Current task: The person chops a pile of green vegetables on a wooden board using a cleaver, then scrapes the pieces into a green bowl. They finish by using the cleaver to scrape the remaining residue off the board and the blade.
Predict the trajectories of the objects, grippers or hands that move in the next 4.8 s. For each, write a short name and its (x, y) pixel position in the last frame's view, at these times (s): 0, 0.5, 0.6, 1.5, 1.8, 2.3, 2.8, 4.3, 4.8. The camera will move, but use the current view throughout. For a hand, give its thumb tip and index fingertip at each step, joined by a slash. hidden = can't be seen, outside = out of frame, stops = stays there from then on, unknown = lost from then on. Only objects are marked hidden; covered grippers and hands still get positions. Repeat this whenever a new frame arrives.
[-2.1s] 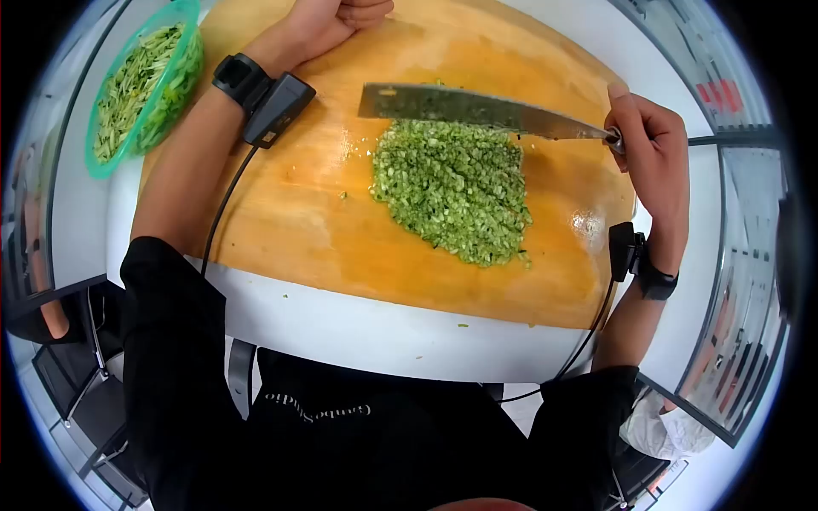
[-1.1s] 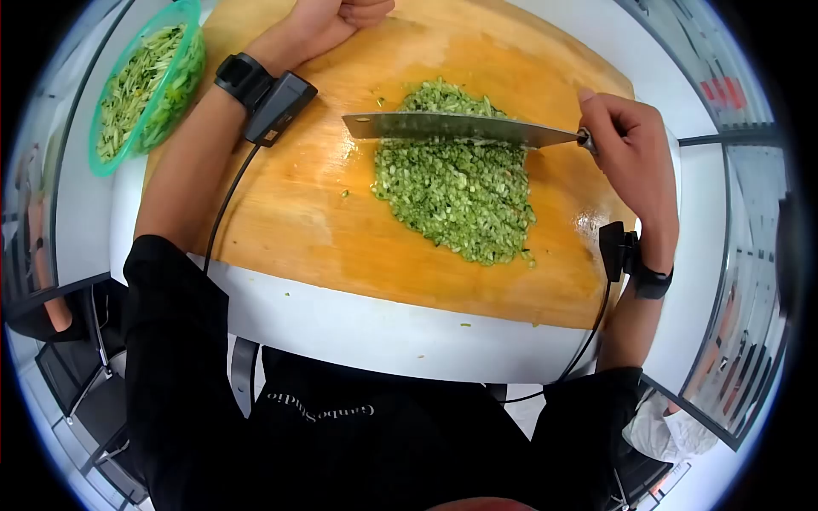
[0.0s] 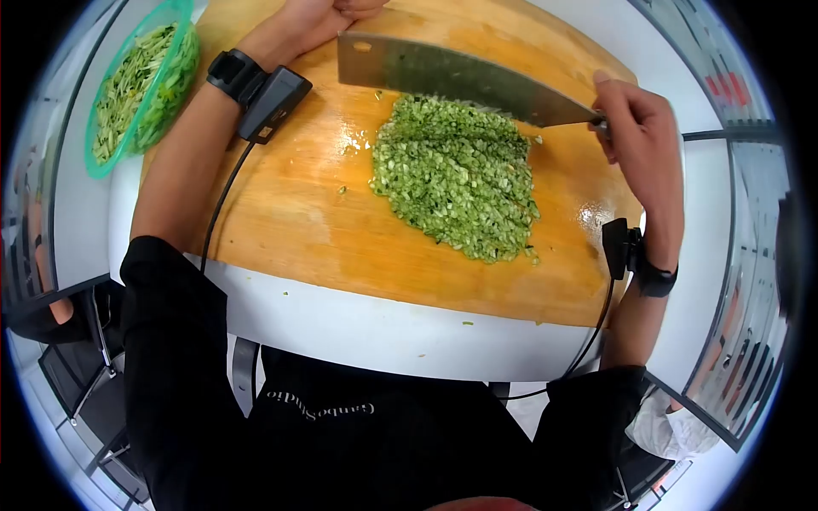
steel cleaver with red handle: (483, 82) (488, 96) (503, 88) (481, 92) (491, 95) (476, 114) (455, 160) (462, 156) (486, 121)
right hand: (597, 74)/(607, 123) (598, 79)/(608, 124) (622, 77)/(628, 125) (606, 80)/(605, 121) (632, 79)/(628, 121) (604, 90)/(609, 129) (574, 102)/(590, 148) (598, 101)/(620, 154) (607, 93)/(615, 136)

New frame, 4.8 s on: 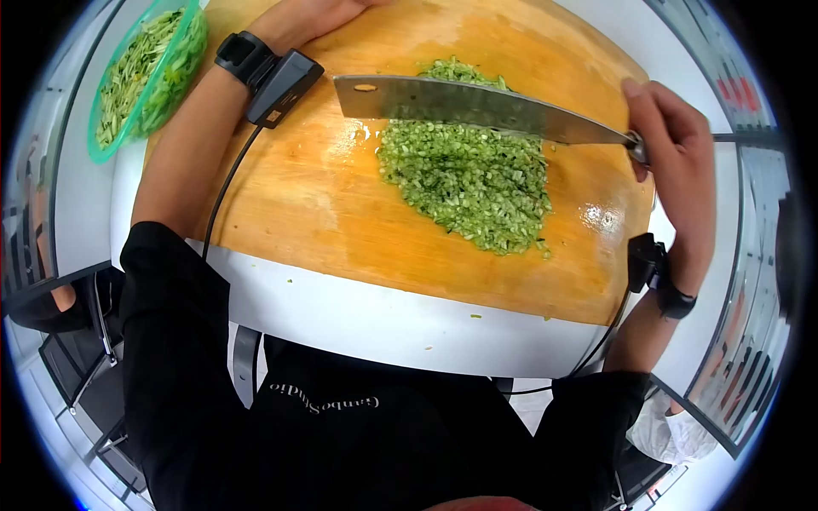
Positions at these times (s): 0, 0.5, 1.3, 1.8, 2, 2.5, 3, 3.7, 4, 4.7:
steel cleaver with red handle: (501, 110) (516, 69) (524, 47) (517, 58) (528, 46) (512, 65) (523, 58) (512, 70) (505, 74) (494, 81)
right hand: (624, 87)/(630, 131) (630, 78)/(629, 111) (626, 70)/(626, 105) (616, 65)/(618, 103) (630, 66)/(629, 101) (616, 66)/(617, 105) (628, 65)/(628, 103) (620, 67)/(624, 108) (610, 69)/(614, 109) (606, 73)/(609, 109)

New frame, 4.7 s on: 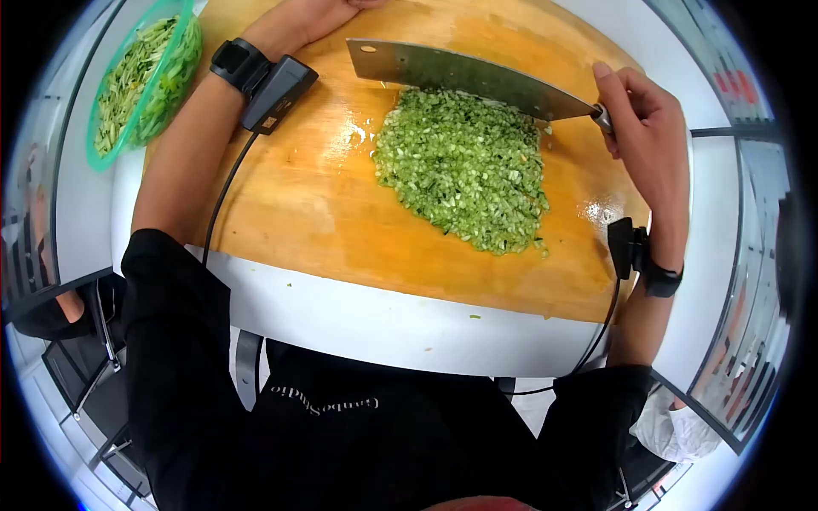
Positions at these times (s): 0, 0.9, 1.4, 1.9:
steel cleaver with red handle: (488, 80) (513, 68) (488, 107) (492, 150)
right hand: (601, 69)/(605, 106) (637, 67)/(637, 110) (605, 78)/(616, 123) (594, 94)/(624, 141)

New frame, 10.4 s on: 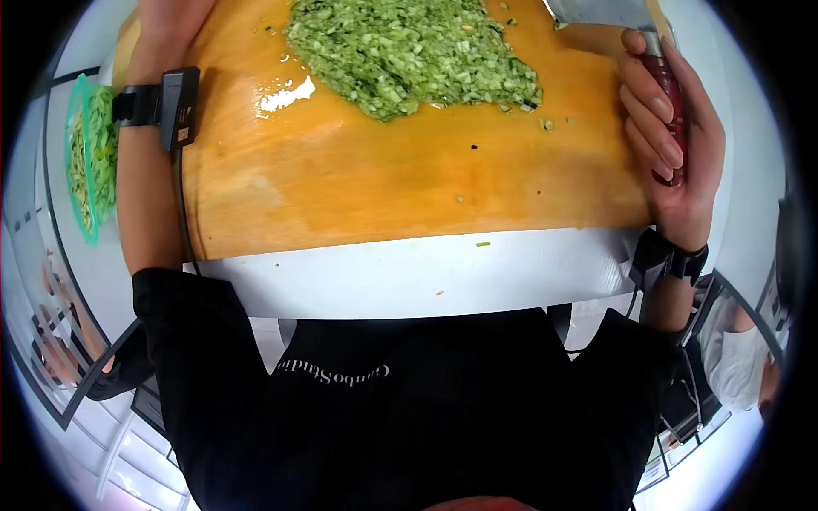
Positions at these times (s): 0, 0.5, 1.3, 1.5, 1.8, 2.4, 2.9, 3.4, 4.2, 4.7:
steel cleaver with red handle: (613, 13) (642, 41) (614, 26) (606, 27) (599, 16) outside outside (462, 109) (451, 42) outside
pile of chopped green vegetables: (403, 51) (403, 51) (403, 51) (403, 51) (403, 51) (403, 51) (403, 51) (403, 51) outside outside
right hand: (666, 49)/(633, 46) (668, 48)/(633, 54) (669, 45)/(633, 54) (667, 46)/(629, 53) (665, 53)/(624, 52) (669, 52)/(628, 56) (671, 56)/(626, 63) (635, 278)/(624, 260) (606, 65)/(609, 66) (594, 4)/(597, 11)

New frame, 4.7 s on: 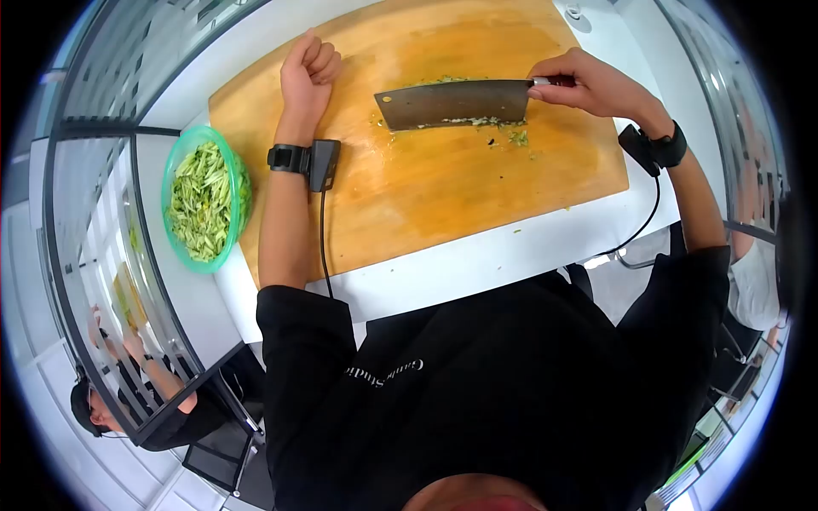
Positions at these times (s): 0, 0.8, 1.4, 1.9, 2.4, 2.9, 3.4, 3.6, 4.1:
steel cleaver with red handle: (470, 101) (503, 130) (499, 88) (466, 97) (567, 91) (565, 108) (531, 97) (512, 95) (505, 97)
pile of chopped green vegetables: (454, 84) (447, 80) (441, 72) (450, 77) (450, 77) (450, 77) (469, 82) stops
left hand: (311, 32)/(302, 65) (312, 32)/(302, 65) (311, 32)/(301, 65) (310, 32)/(302, 64) (321, 31)/(320, 57) (430, 52)/(436, 38) (466, 71)/(452, 42) (466, 67)/(453, 42) (468, 72)/(461, 47)
right hand: (534, 95)/(538, 90) (579, 136)/(583, 131) (566, 102)/(573, 102) (526, 117)/(537, 117) (613, 147)/(599, 161) (600, 156)/(577, 163) (545, 160)/(534, 161) (530, 154)/(523, 164) (522, 153)/(515, 167)

